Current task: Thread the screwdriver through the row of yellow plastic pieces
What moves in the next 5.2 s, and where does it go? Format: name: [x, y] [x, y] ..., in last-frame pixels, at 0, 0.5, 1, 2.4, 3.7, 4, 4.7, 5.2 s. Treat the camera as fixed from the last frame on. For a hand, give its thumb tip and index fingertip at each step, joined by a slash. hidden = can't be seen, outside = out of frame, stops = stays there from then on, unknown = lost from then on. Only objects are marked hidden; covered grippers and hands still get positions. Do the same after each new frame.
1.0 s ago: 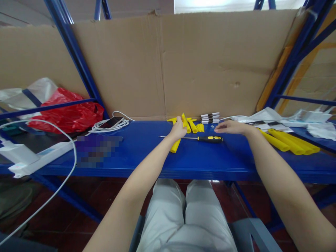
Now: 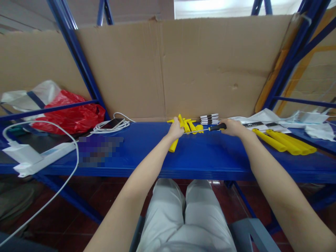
black and yellow screwdriver: [207, 130] [212, 123] [219, 119] [216, 119] [211, 120] stops
right hand: [220, 130]/[216, 126] [223, 121]/[220, 118] [230, 119]/[230, 117] [227, 120]/[227, 118] [223, 123]/[224, 119] stops

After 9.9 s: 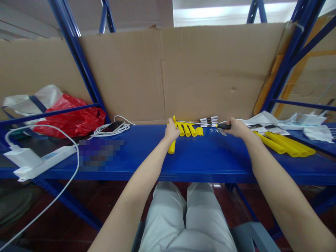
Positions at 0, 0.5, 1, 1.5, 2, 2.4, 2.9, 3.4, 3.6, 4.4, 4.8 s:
right hand: [223, 130]/[225, 125] [223, 131]/[224, 127] [221, 132]/[221, 130] stops

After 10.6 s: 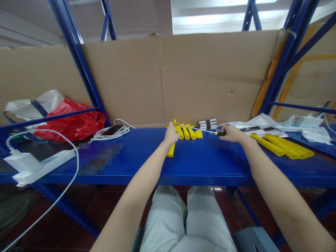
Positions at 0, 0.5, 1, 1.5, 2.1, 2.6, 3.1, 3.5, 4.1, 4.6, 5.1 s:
black and yellow screwdriver: [209, 132] [209, 131] [209, 134] [208, 135] [202, 142] [202, 143] [205, 144] stops
yellow plastic T-shaped scraper: [172, 141] [172, 141] [172, 141] [172, 142] [174, 142] [178, 144] [184, 143] stops
left hand: [176, 133]/[176, 126] [177, 132]/[176, 125] [176, 132]/[176, 125] [176, 132]/[176, 125] [179, 132]/[179, 125] [186, 135]/[188, 129] [191, 138]/[194, 132] [191, 140]/[197, 133] stops
right hand: [220, 137]/[221, 135] [220, 136]/[221, 136] [222, 137]/[223, 137] [222, 138]/[223, 137] [211, 145]/[215, 142] [205, 145]/[208, 143] [194, 136]/[194, 135] [196, 134]/[196, 137] [197, 134]/[197, 138] [197, 134]/[196, 136] [197, 134]/[197, 136]

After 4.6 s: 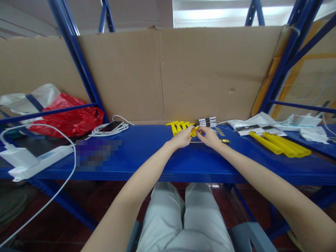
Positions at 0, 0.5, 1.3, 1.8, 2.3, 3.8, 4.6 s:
yellow plastic T-shaped scraper: [184, 139] [184, 139] [183, 139] [183, 139] [182, 138] [181, 131] [187, 139]
left hand: [190, 137]/[196, 131] [190, 137]/[196, 131] [190, 136]/[194, 129] [189, 136]/[194, 129] [190, 134]/[193, 127] [188, 125]/[192, 116] [192, 138]/[203, 134]
right hand: [196, 132]/[195, 134] [197, 132]/[196, 133] [219, 128]/[221, 130] [219, 132]/[218, 133] [217, 129]/[218, 130] [212, 132]/[207, 135] unknown

